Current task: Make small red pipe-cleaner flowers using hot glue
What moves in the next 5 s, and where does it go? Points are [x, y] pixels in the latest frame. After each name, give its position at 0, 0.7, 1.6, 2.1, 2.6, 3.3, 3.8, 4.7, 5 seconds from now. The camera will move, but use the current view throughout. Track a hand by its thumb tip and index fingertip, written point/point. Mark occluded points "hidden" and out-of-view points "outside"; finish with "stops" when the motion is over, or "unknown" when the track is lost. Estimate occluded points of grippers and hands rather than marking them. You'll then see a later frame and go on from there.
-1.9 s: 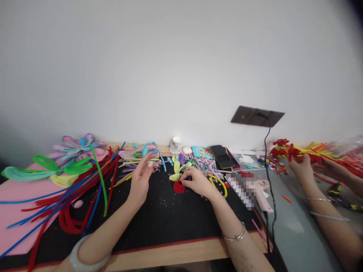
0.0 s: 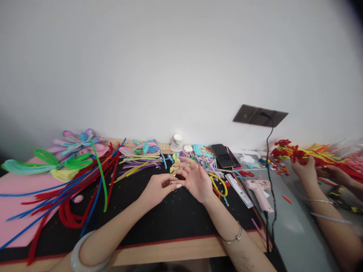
left hand: [180, 185]/[179, 185] [174, 175]/[177, 178] [157, 161]/[158, 169] [159, 162]/[164, 166] [160, 162]/[169, 164] [163, 165]/[177, 167] [166, 166]/[182, 175] [171, 171]/[179, 188] [166, 167]/[171, 177]
right hand: [199, 164]/[183, 158] [200, 163]/[186, 157] [208, 159]/[198, 156] [177, 182]/[174, 185] [200, 159]/[198, 160] [190, 166]/[192, 173] [180, 173]/[183, 180] [176, 181]/[174, 179] [191, 164]/[192, 169]

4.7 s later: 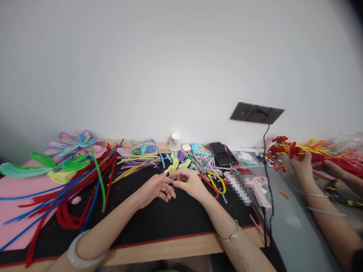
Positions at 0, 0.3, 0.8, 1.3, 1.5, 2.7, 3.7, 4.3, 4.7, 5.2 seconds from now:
left hand: [168, 170]/[177, 187] [163, 166]/[168, 176] [169, 170]/[169, 170] [170, 174]/[170, 177] [164, 168]/[159, 175] [167, 175]/[163, 180] [176, 172]/[174, 179] [170, 173]/[164, 184] [166, 165]/[168, 168] [175, 173]/[168, 182]
right hand: [173, 180]/[172, 178] [189, 163]/[189, 168] [191, 158]/[181, 167] [186, 165]/[168, 170] [192, 159]/[180, 164] [169, 180]/[173, 182] [189, 165]/[190, 173] [191, 166]/[192, 175] [202, 158]/[202, 159] [175, 178]/[179, 185]

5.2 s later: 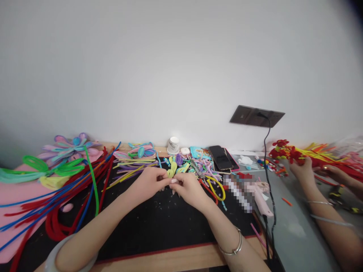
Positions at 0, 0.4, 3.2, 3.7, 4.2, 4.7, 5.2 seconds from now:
red coiled pipe-cleaner flower: [182, 179] [182, 179] [182, 179] [181, 179] [177, 183] [180, 187] [181, 183]
yellow and blue pipe-cleaner petal: [170, 175] [170, 175] [170, 175] [170, 175] [170, 175] [172, 185] [171, 183]
left hand: [172, 179]/[164, 189] [163, 167]/[161, 176] unknown
right hand: [171, 184]/[175, 192] [192, 170]/[196, 177] unknown

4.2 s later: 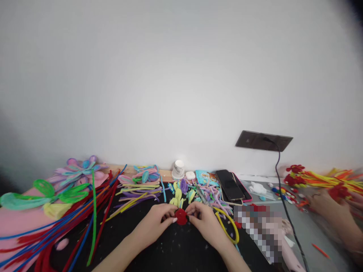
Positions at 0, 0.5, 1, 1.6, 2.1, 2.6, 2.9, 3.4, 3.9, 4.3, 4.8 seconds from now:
red coiled pipe-cleaner flower: [181, 217] [185, 222] [185, 217] [189, 213] [195, 211] [179, 213] [171, 202] [167, 200] [171, 202] [170, 203] [170, 210]
yellow and blue pipe-cleaner petal: [174, 203] [176, 219] [174, 217] [174, 210] [171, 211] stops
left hand: [175, 219]/[181, 214] [175, 216]/[180, 203] [172, 213]/[176, 210] [169, 206]/[173, 210] [171, 205]/[173, 205] [179, 220]/[183, 214] [171, 205]/[172, 197] [166, 201]/[170, 193] [168, 204]/[168, 203] [167, 204]/[168, 197] [168, 210]/[171, 205]
right hand: [192, 218]/[186, 215] [191, 220]/[186, 216] [190, 215]/[187, 211] [195, 212]/[194, 206] [202, 208]/[201, 204] [184, 219]/[186, 208] [205, 200]/[201, 198] [208, 194]/[206, 196] [197, 146]/[182, 153] [185, 167]/[169, 172] [183, 172]/[165, 183]

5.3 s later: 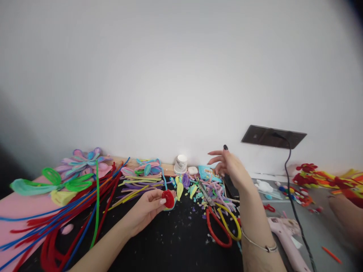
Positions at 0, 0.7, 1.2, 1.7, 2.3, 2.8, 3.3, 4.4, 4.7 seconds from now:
red coiled pipe-cleaner flower: [168, 199] [169, 197] [168, 194] [166, 193] [164, 192] [164, 193] [163, 197] [169, 198] [169, 202]
pink hot glue gun: [285, 236] [285, 236] [285, 236] [285, 236] [285, 236] [285, 236] [288, 236] [232, 207] [213, 213]
straight red pipe cleaner: [108, 205] [108, 205] hidden hidden [180, 169] [186, 181] stops
left hand: [166, 199]/[168, 197] [167, 198]/[166, 197] [168, 198]/[164, 195] [164, 189]/[166, 191] [164, 191]/[161, 183] [165, 192]/[162, 185] [165, 192]/[162, 188] [170, 198]/[169, 191] [172, 199]/[168, 195]
right hand: [221, 148]/[210, 155] [206, 152]/[201, 149] [102, 216]/[100, 216] [127, 185]/[121, 180] [208, 184]/[200, 182] [244, 193]/[240, 187] [290, 242]/[292, 236] [234, 226]/[228, 213] [204, 219]/[206, 217]

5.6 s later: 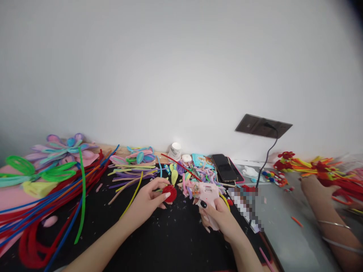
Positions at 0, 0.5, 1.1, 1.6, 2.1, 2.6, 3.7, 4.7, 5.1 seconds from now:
left hand: [171, 194]/[170, 185] [169, 192]/[170, 185] [169, 191]/[167, 184] [168, 192]/[168, 186] [170, 193]/[170, 189] [169, 191]/[168, 185] [172, 195]/[172, 189] [172, 196]/[171, 193] [172, 197]/[171, 194]

